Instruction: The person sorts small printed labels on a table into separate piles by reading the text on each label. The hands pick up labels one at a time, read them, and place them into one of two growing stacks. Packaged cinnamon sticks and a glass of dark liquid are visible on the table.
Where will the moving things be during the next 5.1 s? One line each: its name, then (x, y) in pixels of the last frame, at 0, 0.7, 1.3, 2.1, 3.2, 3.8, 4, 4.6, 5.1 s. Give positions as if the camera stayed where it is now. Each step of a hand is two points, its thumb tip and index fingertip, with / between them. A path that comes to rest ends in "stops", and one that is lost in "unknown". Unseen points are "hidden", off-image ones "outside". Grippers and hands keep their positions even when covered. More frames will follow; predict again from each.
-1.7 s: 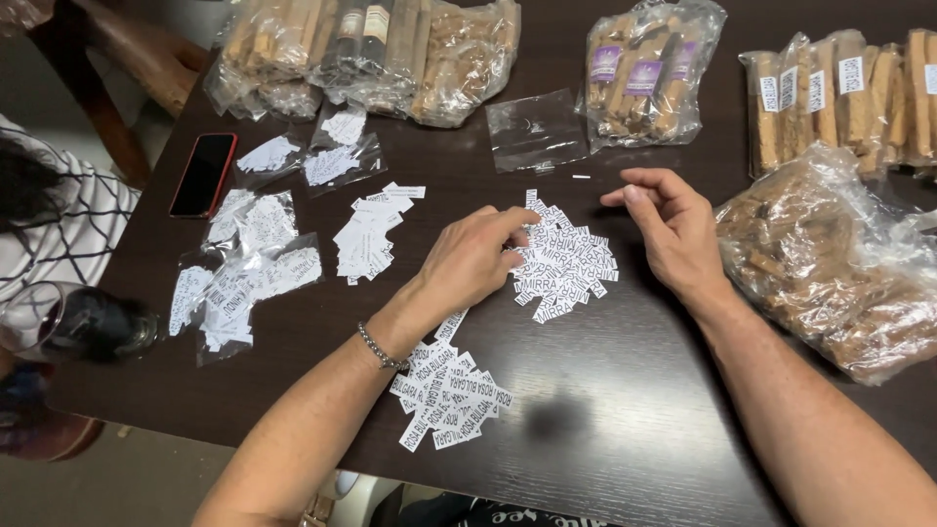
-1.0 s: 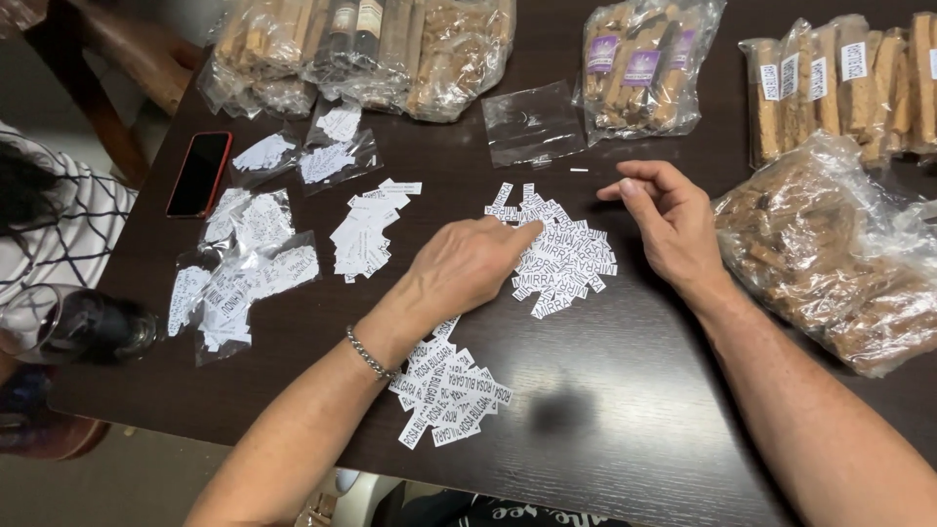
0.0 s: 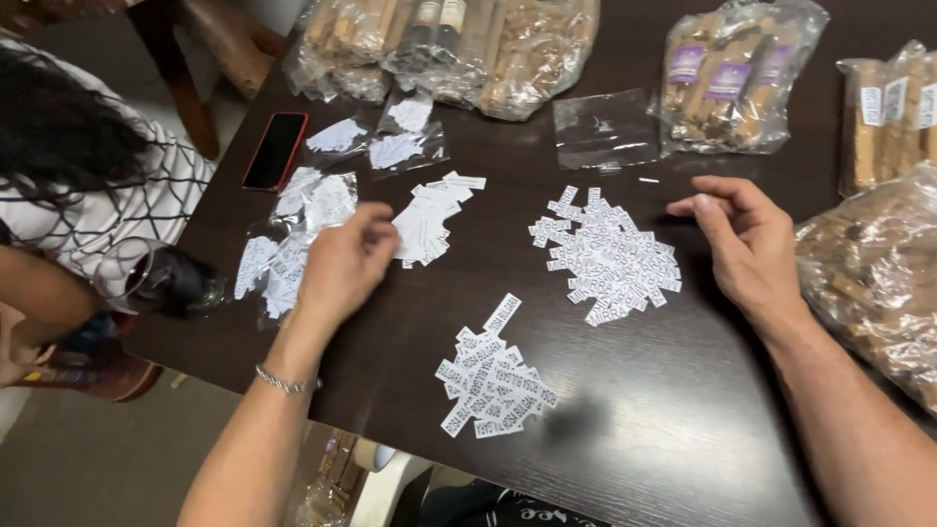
white Rosa Bulgara label: hidden hidden hidden (435, 166) (510, 324) (505, 331) stops
left hand: (394, 241)/(393, 215) (415, 259)/(424, 223) (419, 302)/(452, 270) (380, 222)/(416, 148) (432, 358)/(510, 307) (404, 256)/(420, 217) (397, 258)/(409, 217) (403, 249)/(451, 215) (421, 278)/(412, 254)

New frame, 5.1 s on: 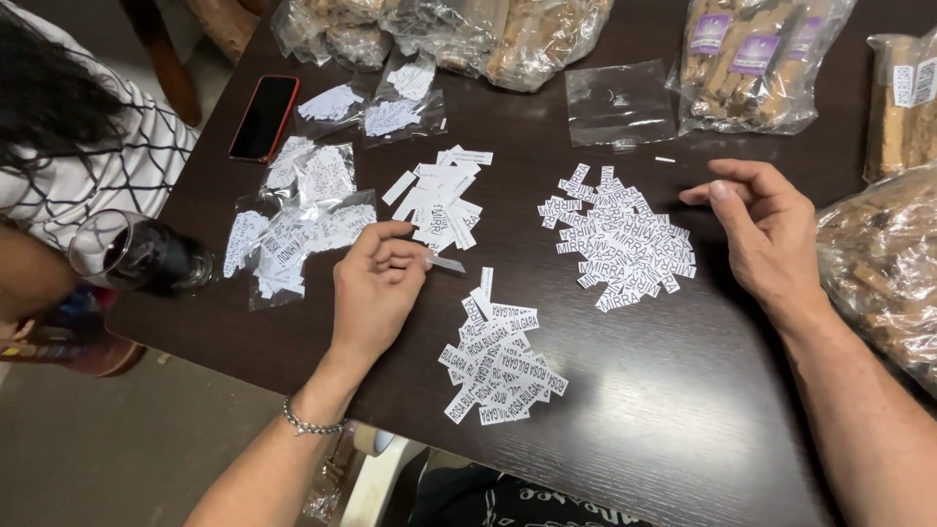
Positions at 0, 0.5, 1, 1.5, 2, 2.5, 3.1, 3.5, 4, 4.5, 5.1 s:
white Mirra label: hidden hidden (439, 244) (479, 254) hidden hidden hidden hidden hidden hidden hidden
white Mirra label: hidden hidden hidden hidden hidden hidden (517, 251) (564, 239) hidden hidden hidden
left hand: (424, 258)/(415, 233) (401, 271)/(401, 245) (396, 242)/(422, 202) (418, 248)/(450, 200) (487, 246)/(543, 174) (389, 224)/(428, 184) (431, 233)/(453, 209) (477, 262)/(536, 207) (481, 265)/(558, 224) (377, 228)/(403, 172) (355, 269)/(388, 226)

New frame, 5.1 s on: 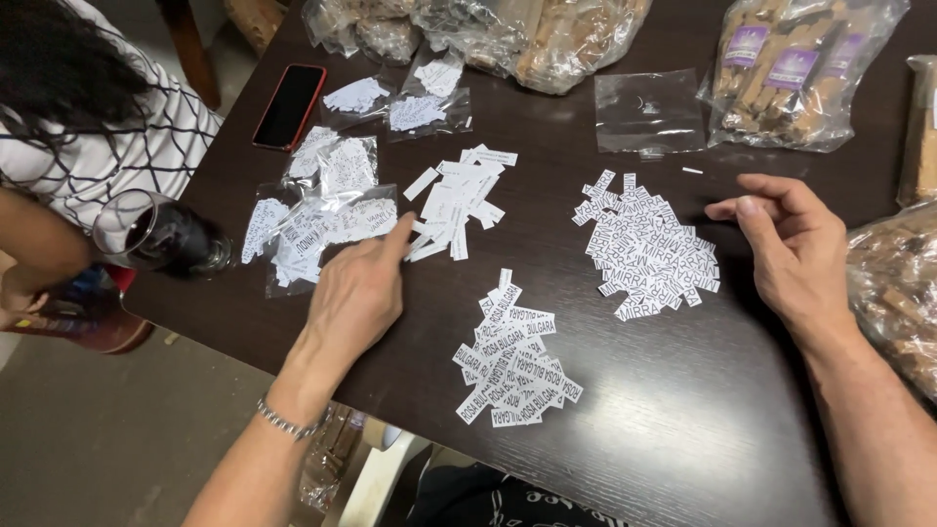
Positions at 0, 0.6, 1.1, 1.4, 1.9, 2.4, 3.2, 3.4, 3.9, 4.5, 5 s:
bunch of white paper labels: (458, 201) (458, 201) (458, 201) (458, 201) (475, 201) (477, 202) (457, 228) (457, 228) (457, 228) (457, 228) (468, 229)
white Mirra label: hidden (347, 270) (555, 220) hidden hidden hidden hidden hidden hidden hidden hidden
white Rosa Bulgara label: hidden hidden hidden hidden hidden hidden (450, 145) (492, 138) (538, 253) (532, 304) (532, 304)
left hand: (373, 261)/(409, 221) (331, 297)/(327, 241) (491, 264)/(554, 206) (569, 239)/(619, 178) (475, 247)/(480, 204) (492, 236)/(495, 198) (404, 181)/(435, 111) (439, 189)/(477, 106) (468, 266)/(537, 217) (507, 252)/(522, 202) (440, 199)/(500, 174)

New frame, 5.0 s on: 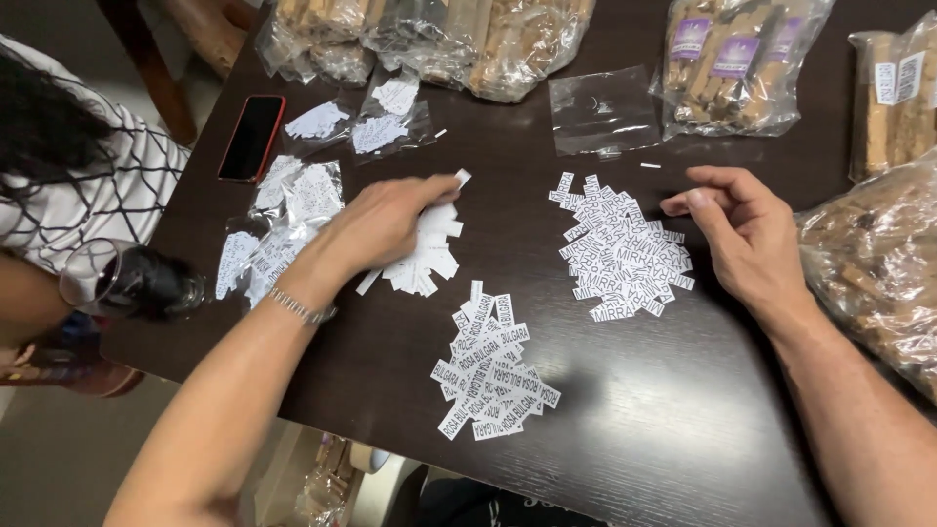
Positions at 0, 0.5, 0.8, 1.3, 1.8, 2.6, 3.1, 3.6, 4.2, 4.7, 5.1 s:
bunch of white paper labels: (422, 246) (402, 272) (389, 283) (379, 319) (357, 344) (352, 357) (380, 378) (381, 444) (384, 256) (414, 253) (414, 253)
small clear bag of labels: (330, 243) (330, 243) (330, 243) (322, 270) (325, 285) (311, 237) stops
left hand: (401, 216)/(459, 186) (445, 303)/(437, 234) (403, 283)/(413, 259) (382, 343)/(399, 309) (411, 364)/(419, 316) (355, 395)/(367, 341) (410, 473)/(415, 389) (375, 442)/(382, 443) (367, 249)/(362, 216) (375, 399)/(390, 366) (407, 468)/(411, 437)
right hand: (693, 195)/(685, 177) (697, 191)/(693, 177) (695, 191)/(691, 177) (696, 196)/(693, 180) (710, 187)/(707, 173) (727, 189)/(715, 186) (735, 166)/(720, 146) (729, 173)/(717, 153) (705, 184)/(703, 173) stops

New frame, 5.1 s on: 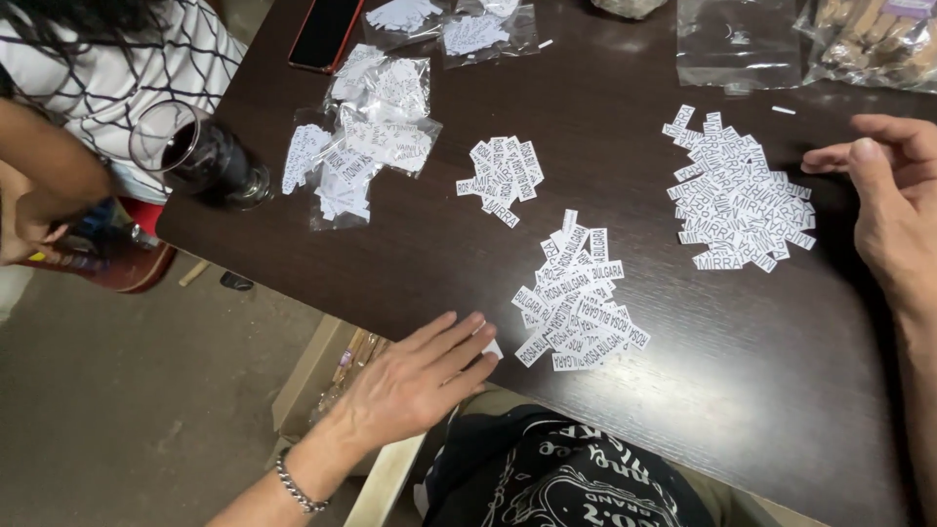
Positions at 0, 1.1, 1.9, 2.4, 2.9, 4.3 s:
bunch of white paper labels: (502, 176) (502, 176) (502, 176) (514, 162) (535, 151) (536, 88)
left hand: (481, 387)/(490, 358) (571, 222)/(570, 224) (607, 3)/(585, 43) (527, 208)/(530, 174) (583, 198)/(571, 208) (517, 107)/(559, 33)

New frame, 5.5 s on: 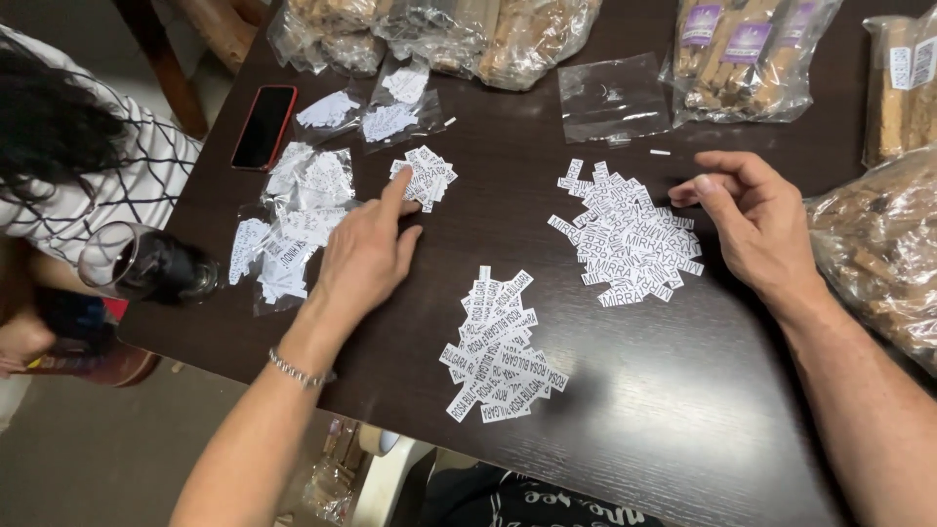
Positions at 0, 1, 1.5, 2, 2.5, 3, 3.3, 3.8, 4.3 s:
bunch of white paper labels: (423, 176) (469, 176) (467, 187) (461, 180) stops
small cluster of printed labels: hidden hidden (519, 241) (519, 241) (519, 241) (518, 267) (516, 287) hidden hidden
left hand: (418, 229)/(409, 170) (433, 209)/(486, 158) (407, 192)/(431, 149) (440, 238)/(473, 186) (452, 242)/(496, 179) (442, 293)/(525, 254) (455, 235)/(503, 180) (449, 284)/(494, 241) (464, 269)/(478, 224)

